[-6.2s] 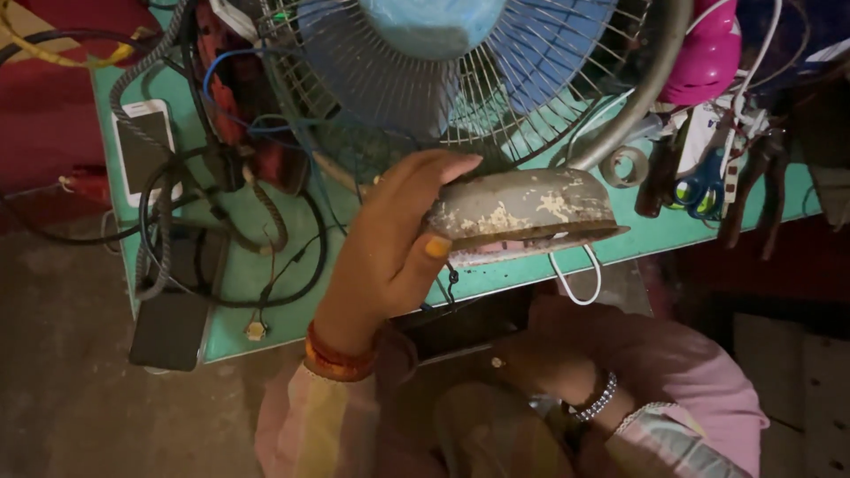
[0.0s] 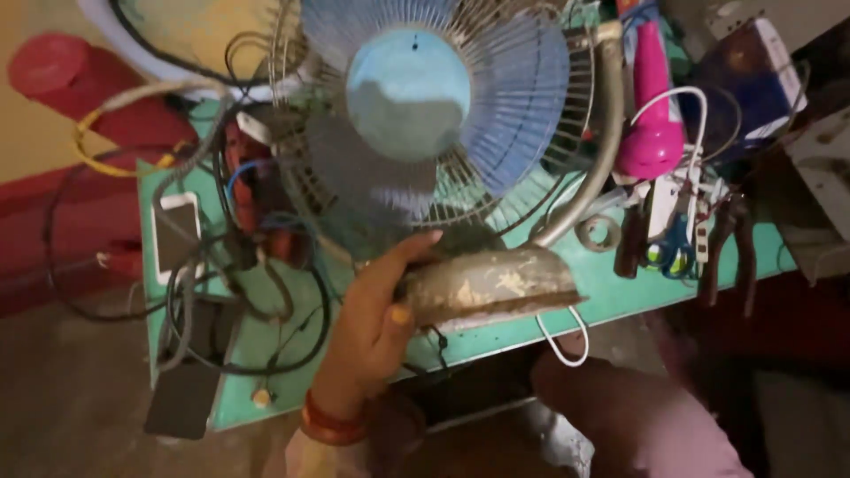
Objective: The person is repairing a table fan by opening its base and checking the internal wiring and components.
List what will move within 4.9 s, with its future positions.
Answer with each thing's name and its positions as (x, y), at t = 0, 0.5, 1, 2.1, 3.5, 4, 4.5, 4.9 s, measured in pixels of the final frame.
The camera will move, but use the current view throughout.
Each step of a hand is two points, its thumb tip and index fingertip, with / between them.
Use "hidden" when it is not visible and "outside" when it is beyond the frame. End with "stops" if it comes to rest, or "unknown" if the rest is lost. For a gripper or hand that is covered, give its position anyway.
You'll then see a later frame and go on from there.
table fan with blue blades and chipped grey base: (458, 199) (450, 209) (449, 213) (435, 227) (424, 257) (424, 256) (415, 258) (411, 259)
yellow-handled screwdriver: hidden hidden (514, 450) (508, 405) (550, 416) (540, 417) stops
left hand: (404, 303)/(429, 237) (420, 282)/(428, 236) (424, 288)/(429, 239) (421, 298)/(427, 251) (439, 323)/(430, 265) (430, 321)/(431, 263) (410, 325)/(425, 261) (391, 325)/(417, 262)

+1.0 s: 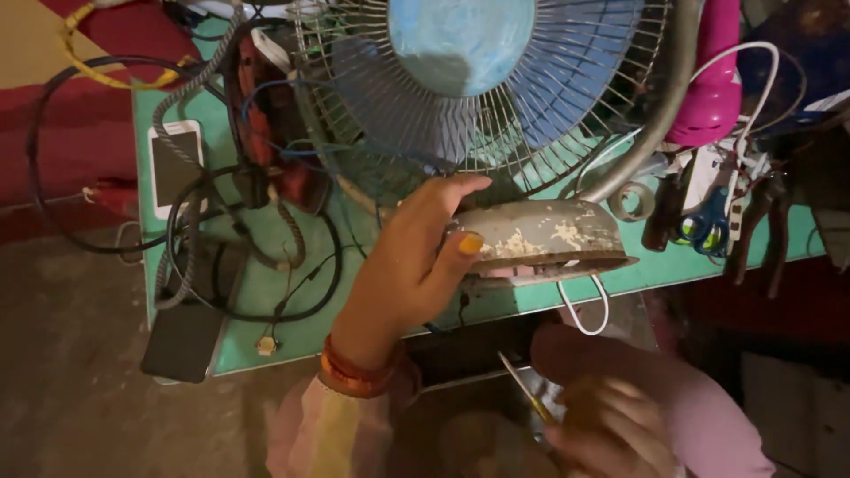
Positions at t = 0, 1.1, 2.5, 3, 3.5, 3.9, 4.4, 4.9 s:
table fan with blue blades and chipped grey base: (511, 153) (495, 168) (473, 204) (472, 202) (464, 203) (463, 202) (461, 201) (456, 204)
yellow-handled screwdriver: (542, 412) (540, 367) (574, 381) (566, 382) (565, 380) (568, 378) (572, 344) (562, 339)
left hand: (479, 234)/(480, 184) (476, 244)/(477, 197) (484, 276)/(474, 214) (475, 273)/(475, 213) (456, 275)/(470, 210) (438, 272)/(461, 210) (440, 267)/(459, 193) (452, 265)/(457, 182)
right hand: outside/(558, 477) (525, 358)/(525, 344) (573, 341)/(558, 361) (558, 359)/(550, 344) (543, 384)/(542, 380) (578, 351)/(610, 317) (572, 304)/(601, 266) (562, 315)/(583, 245)

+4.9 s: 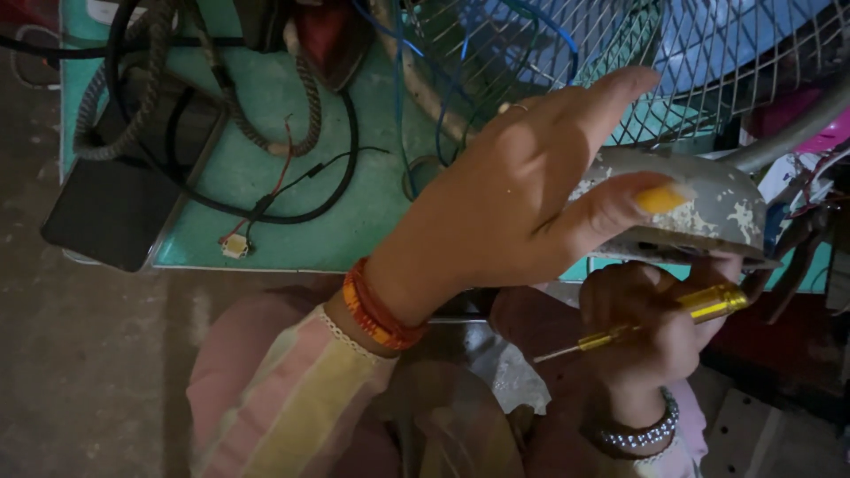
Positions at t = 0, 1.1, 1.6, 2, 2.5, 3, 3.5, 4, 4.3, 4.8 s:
table fan with blue blades and chipped grey base: (661, 106) (689, 105) (698, 102) (733, 94) (692, 100) (665, 105) (661, 106) (670, 111) (624, 99) (602, 102)
yellow-handled screwdriver: (647, 324) (626, 347) (613, 330) (614, 343) (622, 342) (618, 346) (626, 344) (630, 346) (639, 331) (641, 343)
left hand: (641, 200)/(644, 77) (596, 182)/(606, 93) (618, 179)/(628, 72) (641, 179)/(628, 51) (593, 189)/(605, 67) (565, 190)/(590, 83) (569, 197)/(595, 80) (592, 197)/(600, 87) (547, 248)/(551, 161) (524, 270)/(505, 206)
right hand: (660, 297)/(711, 219) (616, 325)/(679, 256) (604, 320)/(692, 237) (596, 321)/(684, 232) (601, 328)/(682, 237) (612, 330)/(684, 261) (618, 325)/(682, 257) (623, 331)/(683, 257) (618, 317)/(686, 241) (622, 320)/(680, 235)

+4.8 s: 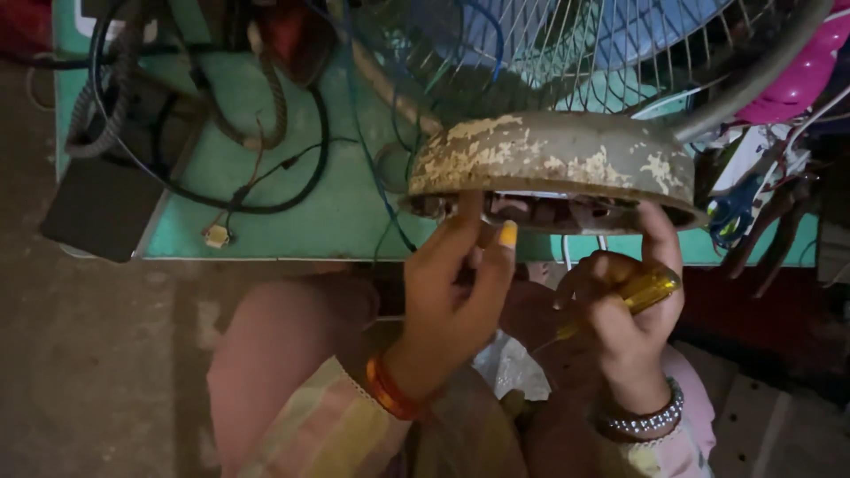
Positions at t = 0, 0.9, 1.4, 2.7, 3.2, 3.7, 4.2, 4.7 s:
yellow-handled screwdriver: (611, 311) (650, 335) (639, 306) (596, 300) (596, 303) (593, 304) (582, 309) (578, 313)
left hand: (493, 243)/(471, 183) (517, 263)/(506, 240) (529, 262)/(509, 249) (520, 261)/(480, 174) (522, 258)/(479, 170) (522, 257)/(481, 171) (519, 256)/(482, 173) (525, 260)/(486, 176)
right hand: (592, 290)/(643, 206) (657, 287)/(716, 255) (645, 269)/(690, 227) (575, 282)/(628, 185) (575, 282)/(634, 194) (579, 291)/(641, 201) (564, 293)/(632, 203) (561, 296)/(634, 203)

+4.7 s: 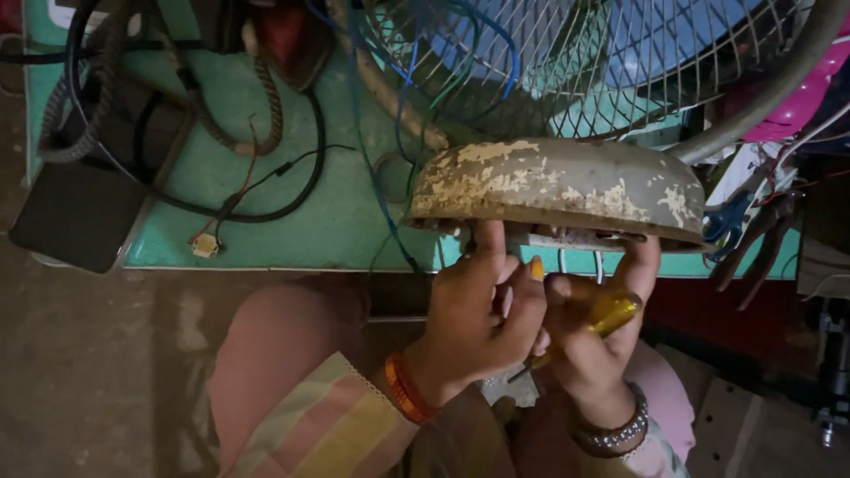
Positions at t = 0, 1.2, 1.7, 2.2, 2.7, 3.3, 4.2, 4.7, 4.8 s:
table fan with blue blades and chipped grey base: (558, 104) (564, 108) (558, 107) (562, 106) (557, 110) (560, 104) (579, 96) stops
yellow-handled screwdriver: (582, 336) (592, 315) (595, 318) (587, 317) (598, 318) (597, 318) (696, 466) (710, 420) (709, 412)
left hand: (531, 283)/(495, 199) (528, 282)/(482, 199) (529, 283)/(479, 201) (529, 286)/(481, 197) (537, 288)/(482, 188) (534, 292)/(481, 195) (521, 275)/(484, 204) (502, 244)/(479, 208) (494, 238)/(473, 206)
right hand: (565, 318)/(641, 225) (569, 290)/(640, 231) (573, 294)/(635, 235) (565, 292)/(641, 241) (578, 304)/(648, 242) (588, 304)/(653, 240) (651, 431)/(685, 403) (655, 356)/(688, 380) (666, 344)/(686, 364)

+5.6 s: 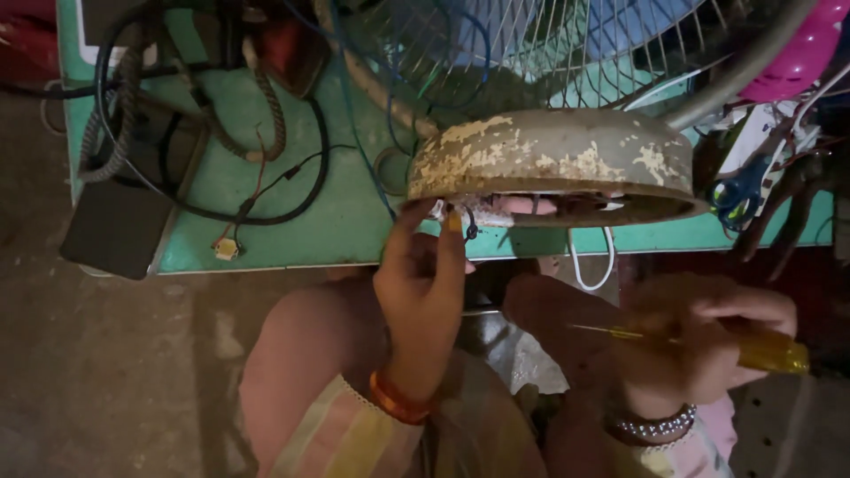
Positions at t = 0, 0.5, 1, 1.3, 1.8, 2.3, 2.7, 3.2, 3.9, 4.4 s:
yellow-handled screwdriver: (693, 343) (697, 331) (628, 312) (629, 313) (634, 302) (619, 271) (625, 275) (606, 293) (611, 295) (599, 293)
left hand: (451, 229)/(437, 204) (464, 220)/(452, 203) (468, 216)/(457, 199) (462, 213)/(452, 197) (508, 233)/(473, 190) (512, 236)/(476, 175) (501, 245)/(469, 191) (508, 273)/(521, 187) (486, 272)/(522, 186) (467, 224)/(522, 188)
right hand: (681, 284)/(683, 298) (706, 290)/(709, 290) (606, 282)/(595, 270) (607, 283)/(593, 274) (616, 271)/(607, 257) (601, 254)/(651, 182) (618, 242)/(653, 189) (623, 251)/(615, 243) (619, 256)/(613, 250) (607, 254)/(602, 242)

